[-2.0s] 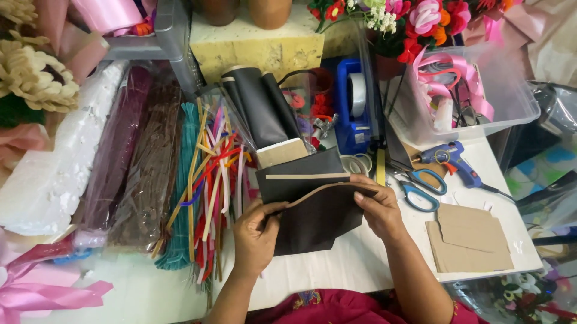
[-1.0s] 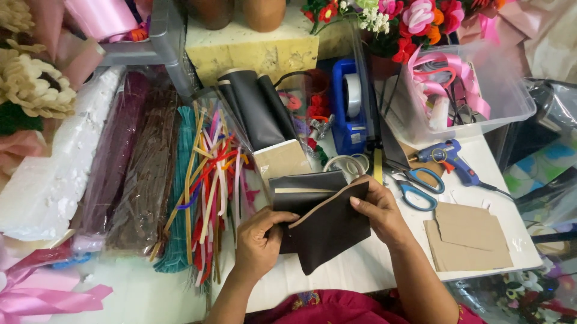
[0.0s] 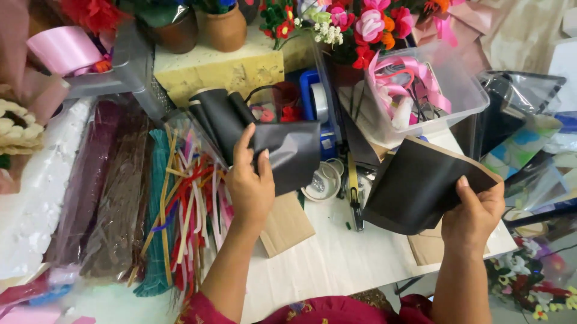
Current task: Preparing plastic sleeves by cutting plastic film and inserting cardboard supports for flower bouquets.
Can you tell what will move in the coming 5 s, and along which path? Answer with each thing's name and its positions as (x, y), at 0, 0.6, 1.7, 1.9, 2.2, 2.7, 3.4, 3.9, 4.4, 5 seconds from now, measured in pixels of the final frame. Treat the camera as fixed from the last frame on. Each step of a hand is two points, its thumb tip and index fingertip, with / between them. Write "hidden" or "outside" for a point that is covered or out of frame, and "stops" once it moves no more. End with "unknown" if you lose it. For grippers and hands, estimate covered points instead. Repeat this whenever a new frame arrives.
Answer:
cardboard bouquet base with black and clear wrap: (281, 216) (281, 216) (258, 179) (258, 178) (256, 175) (113, 231) (278, 191) (214, 196) (189, 210) (238, 182)
black paper sheet with gold edge: (422, 187) (421, 191) (320, 192) (312, 199) (326, 186) (292, 198) (273, 217) (257, 233) stops
black paper sheet: (287, 156) (347, 115) (358, 148) stops
left hand: (264, 152)/(251, 130) (347, 106)/(332, 90) (259, 198)/(232, 189) (264, 192)/(232, 179) (261, 197)/(223, 182) (146, 288)/(81, 254) (266, 243)/(225, 196) unknown
right hand: (463, 182)/(477, 172) (459, 184)/(472, 169) (345, 168)/(344, 152) (336, 177)/(334, 161) (356, 166)/(353, 145) (321, 169)/(313, 152) (324, 230)/(306, 188) (238, 227)/(246, 177) (206, 237)/(223, 180) (256, 223)/(270, 169)

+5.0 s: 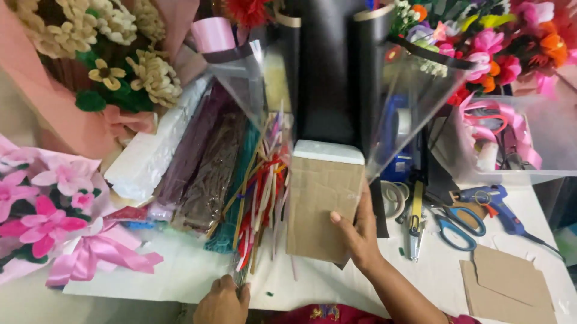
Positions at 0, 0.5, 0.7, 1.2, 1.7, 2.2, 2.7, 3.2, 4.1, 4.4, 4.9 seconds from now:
cardboard bouquet base with black and clear wrap: (327, 173) (442, 165) (446, 164) (451, 173) (455, 181) (497, 183) (442, 192) (434, 192) (400, 195) (376, 194) (377, 195)
black paper sheet with gold edge: (380, 212) (380, 212) (380, 212) (380, 212) (380, 212) (380, 212) (352, 225) (346, 225) (341, 184) (327, 182) (318, 177)
bunch of multicolored pipe cleaners: (263, 189) (272, 179) (274, 177) (274, 177) (277, 172) (282, 170) (292, 171) (274, 189) stops
left hand: (248, 286)/(231, 290) (242, 264)/(233, 268) (245, 257)/(238, 257) (270, 277)/(256, 282) (273, 235)/(273, 215) (285, 240)/(279, 212) (336, 217)/(318, 189) (328, 217)/(312, 193) (326, 185)/(321, 171) (316, 189)/(316, 169) (300, 179)/(303, 159)
right hand: (336, 213)/(355, 171) (431, 212)/(445, 183) (434, 210)/(447, 183) (440, 217)/(459, 186) (445, 224)/(463, 192) (477, 227)/(503, 197) (447, 229)/(476, 195) (441, 230)/(459, 197) (412, 235)/(416, 198) (388, 232)/(400, 192) (393, 232)/(385, 206)

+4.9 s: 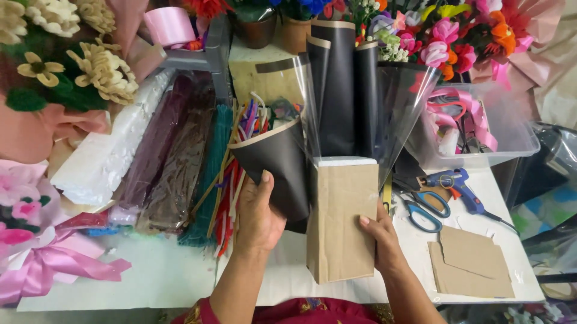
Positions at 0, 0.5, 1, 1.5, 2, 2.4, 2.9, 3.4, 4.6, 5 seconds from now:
cardboard bouquet base with black and clear wrap: (346, 184) (339, 187) (332, 191) (329, 192) (322, 192) (321, 193) (309, 197) (304, 201) (302, 203) (346, 181)
black paper sheet with gold edge: (278, 169) (274, 164) (280, 174) (277, 168) (266, 168) (257, 171) (246, 175) (238, 173) (240, 174) (258, 166)
left hand: (266, 173)/(271, 153) (256, 173)/(267, 149) (276, 171)/(273, 157) (279, 191)/(291, 176) (262, 185)/(267, 166) (251, 185)/(251, 169) (260, 194)/(262, 176) (266, 190)/(267, 180) (264, 194)/(269, 190) (259, 178)/(257, 169)
right hand: (362, 220)/(356, 195) (353, 224)/(358, 187) (343, 230)/(362, 186) (343, 229)/(361, 186) (338, 224)/(344, 190) (337, 223)/(334, 198) (321, 233)/(341, 190) (317, 238)/(344, 193) (315, 240)/(344, 196) (358, 213)/(375, 176)

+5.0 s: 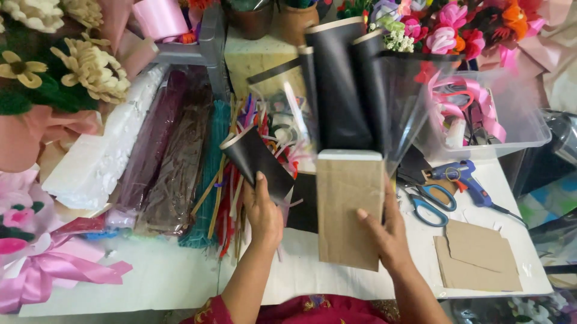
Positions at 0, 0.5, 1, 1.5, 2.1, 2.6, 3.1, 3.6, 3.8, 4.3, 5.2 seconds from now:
cardboard bouquet base with black and clear wrap: (350, 177) (375, 174) (358, 183) (311, 201) (317, 210) (323, 215) (325, 214) (327, 216) (326, 214) (320, 217) (328, 182)
black paper sheet with gold edge: (258, 163) (309, 149) (307, 179) hidden hidden hidden hidden hidden hidden hidden hidden
left hand: (259, 176)/(257, 166) (310, 152)/(287, 141) (299, 167)/(293, 149) (299, 208)/(279, 180) (307, 219)/(278, 187) (312, 222)/(289, 186) (310, 222)/(288, 189) (307, 223)/(289, 194) (309, 222)/(296, 195) (309, 225)/(297, 200) (303, 187)/(286, 170)
right hand: (363, 210)/(380, 171) (385, 208)/(394, 173) (371, 216)/(373, 181) (342, 214)/(344, 180) (316, 167)/(315, 134) (301, 174)/(298, 160) (298, 165)/(302, 144) (292, 173)/(296, 143) (291, 172)/(293, 142) (291, 178)/(289, 145) (398, 184)/(414, 148)

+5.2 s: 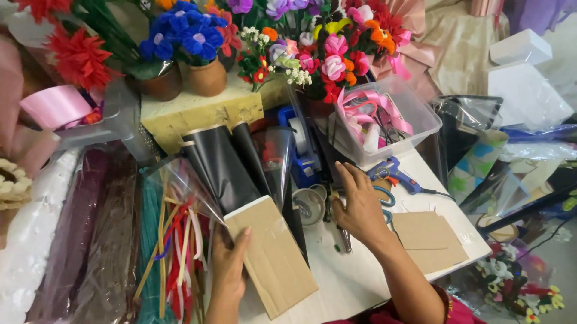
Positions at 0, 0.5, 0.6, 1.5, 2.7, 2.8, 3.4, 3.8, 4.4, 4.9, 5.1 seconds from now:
cardboard bouquet base with black and clear wrap: (255, 225) (257, 211) stops
clear plastic film with black border: (311, 131) (330, 128) (324, 131) (319, 131) (304, 136) (303, 133) (316, 132) (315, 134) (325, 131) (316, 121) (313, 149)
left hand: (248, 229)/(230, 216) (249, 217)/(224, 209) (255, 222)/(220, 214) (338, 179)/(326, 155) (285, 167)/(283, 145) (289, 171)/(286, 148) (290, 170)/(287, 144) (335, 205)/(332, 195) (338, 239)/(345, 221) (342, 236)/(337, 216) (323, 216)/(322, 200)
right hand: (335, 198)/(337, 162) (360, 169)/(358, 143) (350, 169)/(350, 139) (343, 165)/(347, 176) (333, 170)/(343, 149) (332, 176)/(347, 149) (341, 181)/(351, 157) (347, 175)/(351, 155) (325, 181)/(322, 150) (353, 141)/(342, 117) (349, 183)/(341, 158)

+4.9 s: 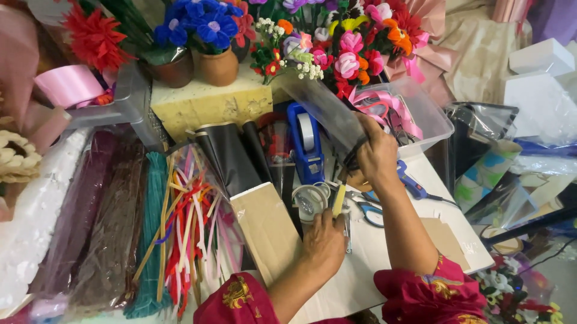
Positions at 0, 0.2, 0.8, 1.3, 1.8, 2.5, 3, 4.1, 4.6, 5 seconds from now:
clear plastic film with black border: (326, 117) (322, 145) (258, 206) (235, 229) (228, 250) (231, 246) (251, 245) (255, 223) (314, 238) (306, 239)
yellow utility knife: (339, 201) (338, 204) (328, 208) stops
left hand: (344, 235)/(341, 215) (327, 213)/(327, 197) (242, 233)/(238, 223) (232, 278)/(222, 262) (210, 303)/(191, 286) (198, 296)/(193, 289) (194, 292)/(196, 284) (173, 257)/(183, 244) (263, 293)/(259, 261) (246, 283)/(249, 259)
right hand: (363, 140)/(353, 115) (356, 182)/(350, 156) (313, 252)/(297, 209) (286, 213)/(290, 186) (281, 209)/(283, 211) (299, 196)/(302, 196) (316, 212)/(312, 206) (328, 183)/(327, 186) (367, 208)/(365, 210) (361, 208)/(361, 213)

